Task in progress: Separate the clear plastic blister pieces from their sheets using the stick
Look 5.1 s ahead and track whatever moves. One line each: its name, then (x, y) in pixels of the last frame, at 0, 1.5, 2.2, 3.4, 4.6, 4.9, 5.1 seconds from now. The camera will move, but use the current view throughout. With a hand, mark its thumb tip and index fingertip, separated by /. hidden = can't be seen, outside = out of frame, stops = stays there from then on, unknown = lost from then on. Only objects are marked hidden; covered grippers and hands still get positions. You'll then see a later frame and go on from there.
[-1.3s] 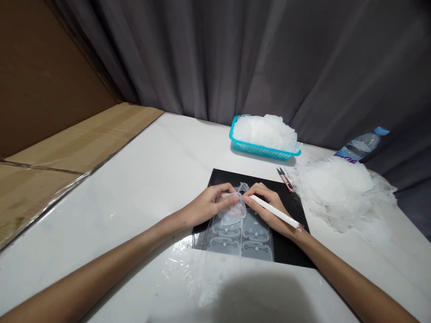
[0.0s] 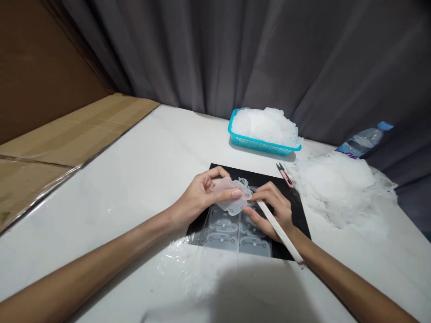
white flat stick: (278, 230) (274, 224) (277, 223) (277, 219) (274, 218) stops
left hand: (241, 192)/(229, 187) (241, 196)/(235, 195) (238, 189)/(230, 189) (235, 185)/(228, 187) stops
right hand: (246, 206)/(249, 204) (257, 197)/(252, 185) (257, 191)/(247, 186) (257, 187)/(245, 184) (252, 189)/(243, 192) (252, 190)/(246, 196) (251, 191)/(246, 198)

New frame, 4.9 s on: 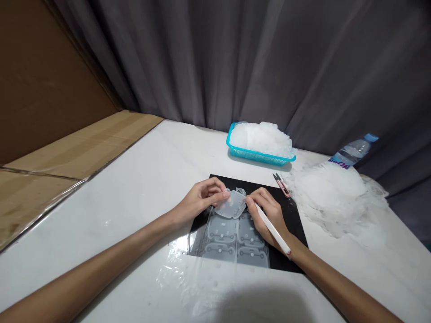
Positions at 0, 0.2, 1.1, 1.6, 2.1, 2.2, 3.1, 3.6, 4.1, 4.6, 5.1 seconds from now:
white flat stick: (271, 229) (271, 228) (268, 233) (266, 232) (271, 224) (271, 225) (278, 217) (280, 225) (283, 217) (293, 127) (273, 118)
clear plastic blister sheet: (237, 240) (237, 240) (237, 240) (237, 240) (237, 240) (237, 240) (237, 240) (237, 240) (237, 240) (230, 225) (231, 226)
clear plastic blister piece: (230, 205) (230, 205) (226, 207) (225, 207) (228, 209) (228, 209) (231, 215) (229, 211) (244, 188) (261, 122) (247, 128)
left hand: (232, 193)/(226, 196) (231, 193)/(226, 196) (232, 192)/(226, 196) (233, 193)/(226, 196) (235, 203)/(231, 198) (236, 203)/(232, 201) (238, 205)/(235, 206) (237, 200)/(234, 203) (234, 197)/(241, 208) (244, 251)/(256, 225) (241, 251)/(256, 226)
right hand: (250, 200)/(245, 206) (249, 200)/(244, 207) (244, 205)/(239, 211) (243, 206)/(238, 211) (245, 203)/(244, 212) (245, 203)/(244, 212) (242, 207)/(245, 213) (251, 201)/(241, 190) (255, 191)/(251, 197) (264, 120)/(267, 129) (251, 116)/(251, 121)

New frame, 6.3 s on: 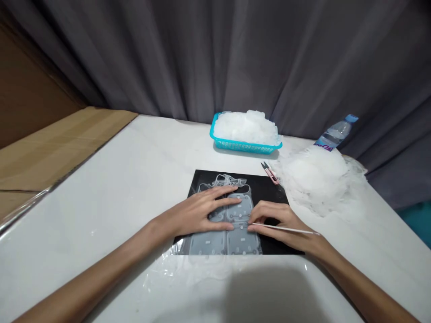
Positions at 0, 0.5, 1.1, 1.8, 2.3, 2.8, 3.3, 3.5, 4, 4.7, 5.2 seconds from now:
white flat stick: (284, 229) (279, 226) (285, 231) (282, 244) (288, 212) (281, 233) (278, 250) (279, 234) (277, 238) (270, 247) (269, 249)
clear plastic blister sheet: (225, 222) (227, 221) (228, 223) (228, 223) (228, 222) (228, 222) (228, 222) (227, 223) (218, 228) stops
clear plastic blister piece: (239, 208) (241, 208) (241, 208) (241, 209) (235, 202) (232, 202) (207, 184) (206, 182) (227, 208) (230, 222) (229, 224)
clear plastic blister piece: (214, 213) (210, 201) (210, 201) (208, 201) (209, 204) (210, 207) stops
left hand: (232, 231)/(244, 201) (244, 234)/(245, 205) (244, 236)/(246, 203) (244, 234)/(243, 191) (245, 217)/(239, 181) (242, 203)/(232, 210) (219, 176)/(215, 184) (213, 170)/(211, 174) (236, 194)/(236, 203) (237, 197)/(243, 214) (219, 181)/(248, 216)
right hand: (251, 229)/(251, 229) (251, 228)/(248, 228) (256, 227)/(250, 228) (251, 222)/(243, 217) (255, 205)/(245, 201) (252, 211)/(244, 207) (255, 214)/(250, 218) (259, 207)/(255, 210) (258, 213)/(252, 199) (252, 216)/(245, 210) (251, 218)/(246, 213)

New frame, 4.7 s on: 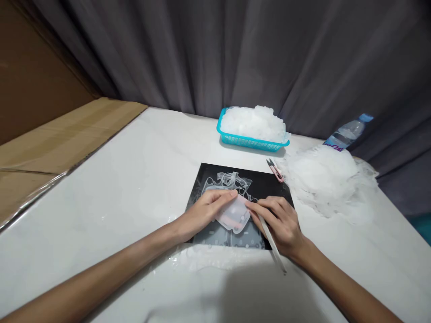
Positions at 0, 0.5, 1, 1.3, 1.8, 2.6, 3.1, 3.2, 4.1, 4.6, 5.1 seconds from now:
white flat stick: (271, 240) (270, 242) (278, 246) (271, 179) (245, 125) (245, 218) (246, 222) (244, 225) (253, 226) (248, 228) (257, 234)
clear plastic blister piece: (233, 213) (232, 215) (234, 214) (236, 167) (234, 118) hidden hidden hidden hidden hidden hidden
left hand: (240, 191)/(245, 207) (223, 173)/(250, 209) (225, 175)/(248, 206) (219, 188)/(221, 193) (210, 235)/(221, 202) (215, 227)/(225, 195) stops
right hand: (254, 211)/(248, 203) (253, 212)/(249, 206) (255, 211)/(249, 207) (247, 156)/(246, 161) (242, 112)/(243, 116) (219, 220)/(220, 219) (219, 219)/(219, 219) (217, 218)/(218, 219) (222, 218)/(223, 217) (220, 219)/(221, 219) (225, 217)/(226, 223)

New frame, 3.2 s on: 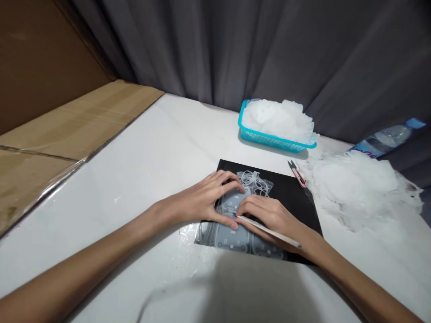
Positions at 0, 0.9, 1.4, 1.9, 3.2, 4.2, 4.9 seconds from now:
white flat stick: (269, 231) (279, 233) (273, 234) (282, 242) (278, 247) (297, 193) (272, 217)
clear plastic blister sheet: (249, 227) (249, 227) (249, 227) (249, 227) (247, 220) (245, 211) (245, 215)
clear plastic blister piece: (234, 201) (234, 201) (234, 201) (234, 201) (234, 201) (247, 178) (231, 192)
left hand: (236, 229)/(245, 194) (237, 227)/(245, 193) (237, 228)/(246, 194) (238, 228)/(246, 194) (240, 211)/(221, 195) (246, 201)/(236, 174) (242, 180)/(235, 183)
right hand: (240, 220)/(240, 221) (245, 220)/(245, 219) (242, 220)/(242, 220) (247, 219)/(247, 224) (244, 214)/(238, 203) (259, 187)/(252, 186) (248, 196)/(244, 193)

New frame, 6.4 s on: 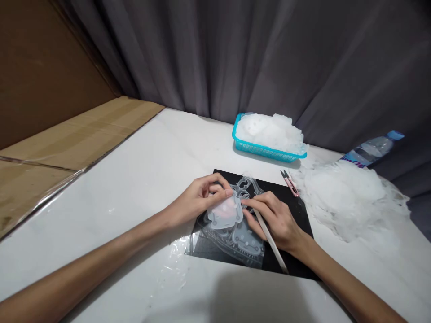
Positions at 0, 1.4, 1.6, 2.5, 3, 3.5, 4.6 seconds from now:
white flat stick: (269, 239) (282, 217) (285, 219) (279, 230) (281, 234) (279, 237) (276, 242)
clear plastic blister piece: (225, 211) (239, 202) (239, 204) (237, 198) (240, 200) (239, 201) (235, 201)
left hand: (237, 191)/(230, 194) (234, 216)/(229, 195) (240, 199)/(233, 205) (236, 189)/(231, 200) (238, 191)/(239, 198) (243, 204)/(241, 197) (224, 174)/(238, 187)
right hand: (250, 211)/(239, 203) (253, 197)/(251, 201) (255, 197)/(252, 203) (255, 201)/(244, 188) (256, 205)/(249, 194) (255, 207)/(247, 199) (251, 210)/(243, 198)

